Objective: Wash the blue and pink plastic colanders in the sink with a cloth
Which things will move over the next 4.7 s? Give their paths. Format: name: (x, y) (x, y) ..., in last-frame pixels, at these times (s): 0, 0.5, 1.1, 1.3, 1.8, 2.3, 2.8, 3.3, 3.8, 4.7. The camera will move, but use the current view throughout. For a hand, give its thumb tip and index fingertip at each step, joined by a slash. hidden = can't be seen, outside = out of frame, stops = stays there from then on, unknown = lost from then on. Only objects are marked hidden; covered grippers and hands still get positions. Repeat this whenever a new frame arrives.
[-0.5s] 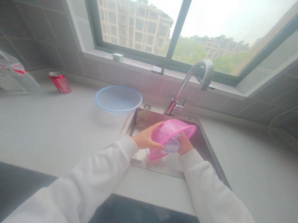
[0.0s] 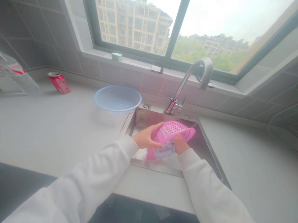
purple and white striped cloth: (165, 150) (163, 153) (169, 141) (170, 138) (165, 144) (165, 146) (167, 143) (171, 140) (174, 135) (174, 137)
left hand: (163, 150)/(163, 123) (163, 151)/(161, 121) (161, 151)/(162, 119) (161, 151)/(162, 121) (163, 149)/(161, 120) (163, 147)/(164, 122) (163, 148)/(164, 122) (164, 147)/(163, 122) (164, 143)/(163, 123) (162, 146)/(165, 123)
right hand: (163, 138)/(162, 131) (160, 140)/(160, 134) (167, 133)/(168, 128) (170, 131)/(171, 128) (162, 139)/(161, 133) (162, 139)/(161, 133) (165, 134)/(165, 130) (168, 132)/(167, 129) (171, 129)/(171, 131) (171, 130)/(170, 126)

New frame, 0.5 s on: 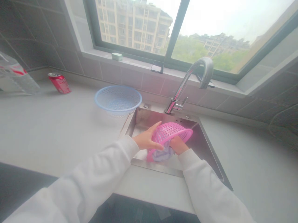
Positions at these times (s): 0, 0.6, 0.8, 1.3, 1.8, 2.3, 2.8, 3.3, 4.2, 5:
pink plastic colander: (169, 138) (173, 136) (176, 140) (172, 135) (172, 138) (174, 135) (173, 136) (174, 137) (171, 138) (171, 133)
purple and white striped cloth: (163, 153) (170, 141) (171, 138) (165, 144) (166, 146) (167, 143) (171, 140) (175, 135) (174, 137) (167, 144)
left hand: (164, 152)/(161, 121) (162, 151)/(162, 119) (161, 151)/(162, 121) (163, 149)/(162, 120) (164, 148)/(164, 122) (163, 148)/(164, 122) (164, 147)/(163, 122) (165, 143)/(163, 123) (163, 146)/(165, 123) (165, 146)/(162, 120)
right hand: (161, 140)/(160, 134) (168, 133)/(168, 128) (170, 131)/(171, 128) (162, 139)/(161, 133) (163, 139)/(162, 133) (165, 134)/(165, 130) (168, 132)/(167, 129) (171, 129)/(171, 131) (171, 130)/(170, 126) (162, 135)/(160, 130)

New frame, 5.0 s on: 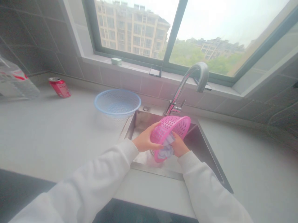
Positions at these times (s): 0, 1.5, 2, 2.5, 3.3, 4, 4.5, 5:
pink plastic colander: (170, 136) (173, 139) (171, 137) (174, 139) (169, 143) (172, 140) (173, 141) (171, 139)
purple and white striped cloth: (167, 147) (173, 141) (174, 139) (177, 139) (166, 147) hidden hidden (178, 136)
right hand: (161, 138)/(159, 132) (168, 132)/(163, 132) (169, 131)/(167, 129) (170, 132)/(166, 131) (164, 135)/(163, 136) unknown

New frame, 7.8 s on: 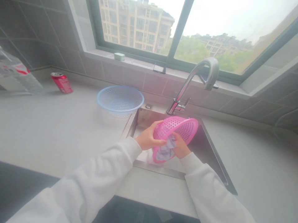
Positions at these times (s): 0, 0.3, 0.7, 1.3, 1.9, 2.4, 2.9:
pink plastic colander: (174, 138) (172, 138) (173, 140) (168, 143) (174, 139) (170, 137) (175, 137)
purple and white striped cloth: (166, 149) (177, 137) (168, 147) (167, 144) (176, 137) (163, 155) (161, 146)
left hand: (167, 144)/(164, 122) (169, 145)/(164, 121) (168, 145)/(166, 124) (168, 138)/(163, 119) (169, 139)/(165, 123) (165, 136)/(160, 117) (166, 137)/(164, 117)
right hand: (164, 138)/(163, 135) (173, 129)/(170, 126) (166, 137)/(166, 135) (167, 134)/(167, 134) (171, 130)/(170, 128) (166, 149)/(158, 147) (163, 140)/(155, 137)

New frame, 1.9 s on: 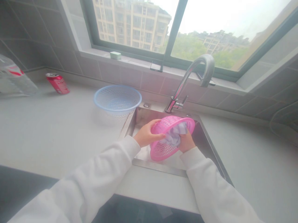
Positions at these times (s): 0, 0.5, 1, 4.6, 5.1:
pink plastic colander: (172, 137) (168, 135) (173, 135) (164, 123) (159, 125)
purple and white striped cloth: (174, 135) (162, 152) (159, 144) hidden (199, 126)
left hand: (167, 137)/(163, 121) (163, 134)/(158, 115) (164, 135)/(162, 115) (141, 111)/(148, 108) (147, 114)/(150, 110)
right hand: (169, 128)/(168, 126) (165, 147)/(157, 145) (161, 139)/(153, 135) unknown

